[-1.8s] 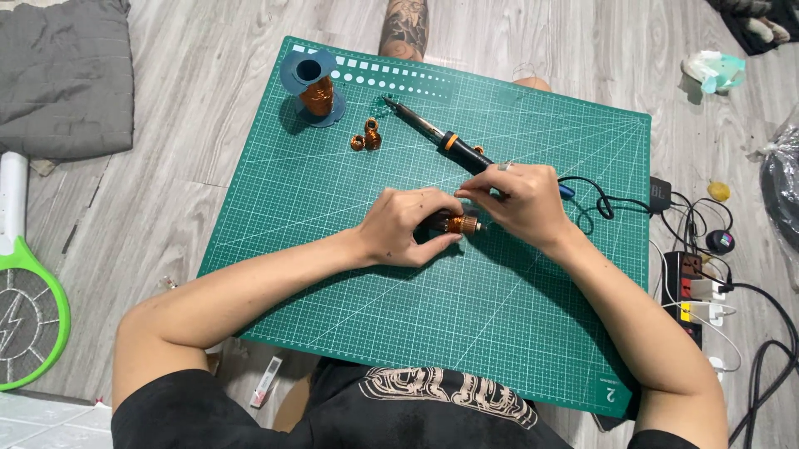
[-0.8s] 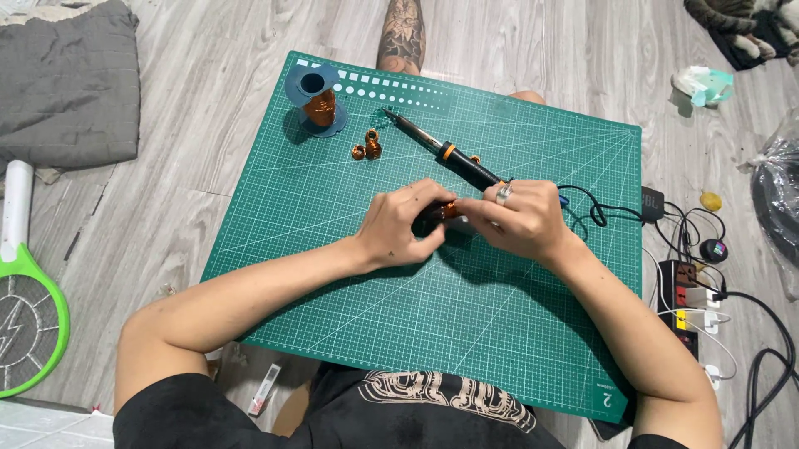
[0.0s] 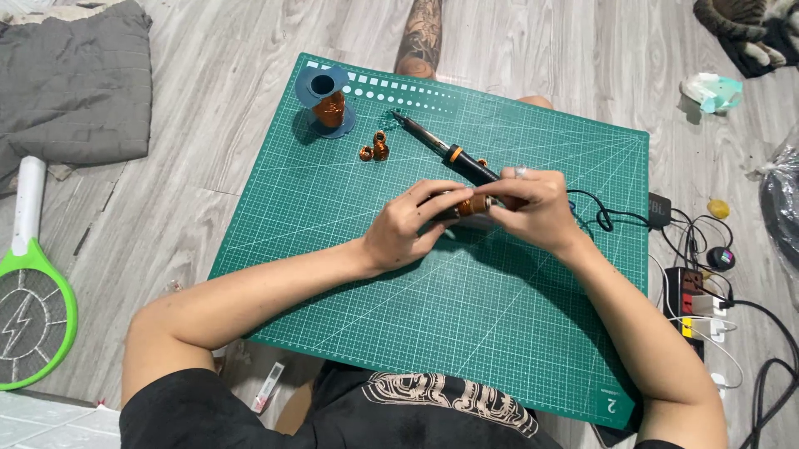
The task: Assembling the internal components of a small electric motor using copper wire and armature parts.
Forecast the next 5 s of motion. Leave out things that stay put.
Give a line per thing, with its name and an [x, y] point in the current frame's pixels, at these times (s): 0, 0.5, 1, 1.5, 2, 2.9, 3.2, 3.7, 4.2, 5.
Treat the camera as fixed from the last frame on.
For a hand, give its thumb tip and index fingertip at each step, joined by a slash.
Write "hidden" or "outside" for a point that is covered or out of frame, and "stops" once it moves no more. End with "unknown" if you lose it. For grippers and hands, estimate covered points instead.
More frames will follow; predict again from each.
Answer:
motor armature wound with copper wire: [454, 210] [448, 215] [459, 218] [451, 214] [460, 219] [458, 208] [454, 206] [432, 181] [457, 211] [439, 186]
left hand: [451, 223]/[469, 189] [449, 221]/[472, 196] [457, 228]/[471, 197] [446, 223]/[465, 193] [456, 232]/[471, 200] [444, 218]/[463, 184] [450, 218]/[463, 186] [442, 194]/[441, 161] [446, 220]/[464, 194] [444, 200]/[451, 165]
right hand: [488, 201]/[480, 189] [470, 214]/[470, 211] [478, 199]/[477, 188] [479, 207]/[469, 207] [479, 193]/[472, 183] [480, 190]/[476, 183] [482, 199]/[470, 185] [468, 226]/[456, 220] [495, 186]/[481, 190] [466, 213]/[463, 208]

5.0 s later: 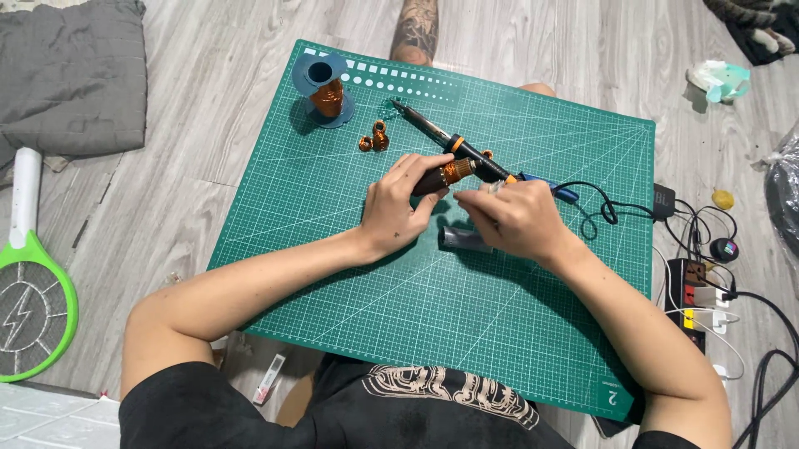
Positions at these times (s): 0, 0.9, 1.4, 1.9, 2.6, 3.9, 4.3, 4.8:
motor armature wound with copper wire: [438, 177] [454, 197] [454, 197] [459, 207] [422, 163] [415, 155] [451, 200] [466, 222]
left hand: [443, 191]/[450, 155] [449, 209]/[469, 176] [450, 204]/[468, 176] [452, 215]/[469, 187] [438, 176]/[428, 142] [429, 164]/[420, 135] [440, 207]/[460, 181] [462, 229]/[481, 208]
right hand: [466, 204]/[463, 200] [487, 190]/[475, 176] [478, 207]/[476, 207] [480, 193]/[479, 188] [484, 180]/[478, 173] [484, 204]/[467, 200] [487, 193]/[471, 186] [489, 185]/[473, 184]

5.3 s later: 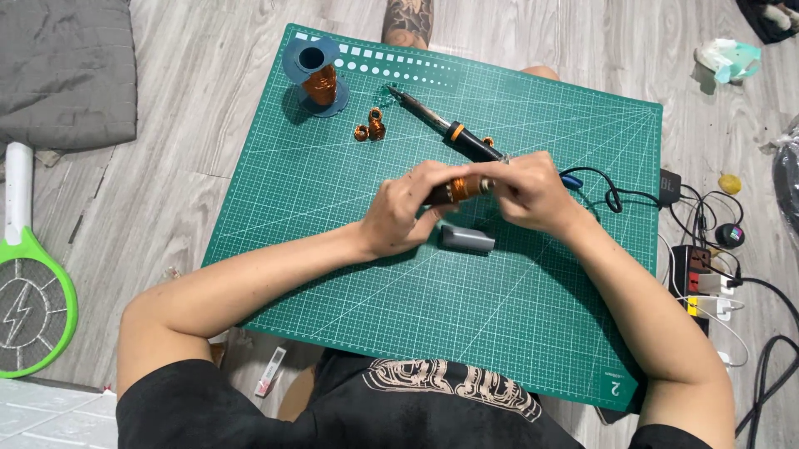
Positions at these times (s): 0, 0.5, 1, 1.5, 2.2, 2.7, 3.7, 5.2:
motor armature wound with copper wire: [448, 192] [435, 160] [443, 155] [446, 162] [448, 162] [440, 156] [448, 205] [439, 181]
left hand: [454, 207]/[464, 165] [445, 170]/[453, 147] [440, 158]/[456, 143] [445, 172]/[455, 151] [444, 170]/[458, 147] [440, 162]/[451, 137] [464, 217]/[468, 194] [440, 172]/[461, 165]
right hand: [494, 182]/[464, 168] [480, 183]/[468, 178] [460, 210]/[458, 207] [456, 219]/[455, 210] [459, 211]/[458, 213] [466, 196]/[460, 177] [473, 184]/[474, 163] [470, 175]/[471, 156]

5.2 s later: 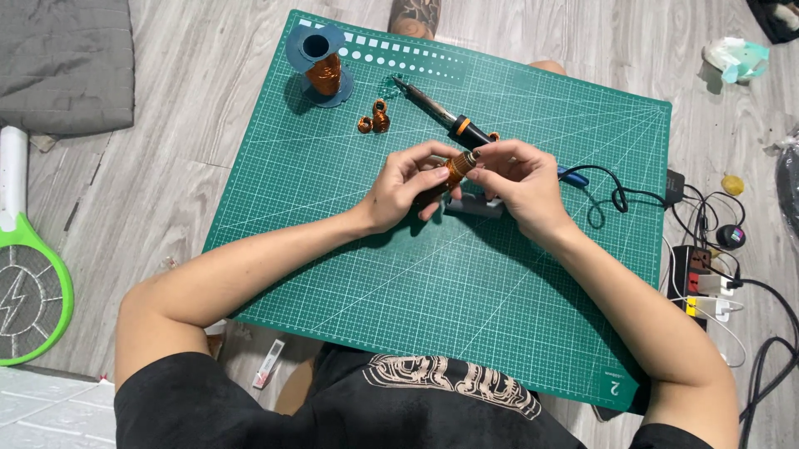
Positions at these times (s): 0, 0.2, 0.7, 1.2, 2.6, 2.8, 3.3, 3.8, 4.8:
left hand: [444, 170]/[466, 163] [448, 185]/[467, 176] [444, 156]/[457, 155] [452, 162]/[472, 142] [439, 156]/[466, 137] [438, 154]/[462, 134] [443, 161]/[471, 146] [449, 168]/[469, 137] [456, 173]/[472, 134]
right hand: [474, 173]/[476, 154] [478, 172]/[475, 154] [472, 177]/[475, 161] [468, 185]/[473, 176] [475, 178]/[469, 171] [474, 177]/[465, 169] [481, 170]/[473, 166] [478, 171]/[478, 163] [472, 175]/[485, 160]

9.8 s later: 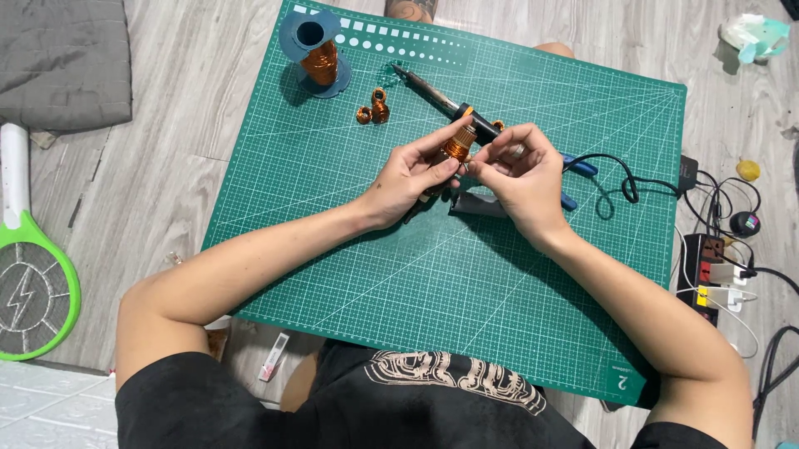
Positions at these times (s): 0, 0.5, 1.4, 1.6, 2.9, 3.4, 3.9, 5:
motor armature wound with copper wire: [446, 163] [447, 161] [447, 161] [445, 160] [455, 176] [452, 168] [446, 163] [436, 178]
left hand: [456, 164]/[468, 115] [453, 160]/[465, 119] [456, 167]/[464, 121] [454, 163]/[462, 120] [466, 192]/[482, 154] [462, 175]/[478, 143] [459, 169]/[471, 141] [433, 135]/[477, 142]
right hand: [476, 162]/[496, 146] [474, 162]/[494, 146] [473, 161]/[502, 152] [474, 164]/[495, 148] [493, 188]/[485, 176] [487, 181]/[480, 173] [475, 180]/[481, 180] [505, 165]/[482, 151]

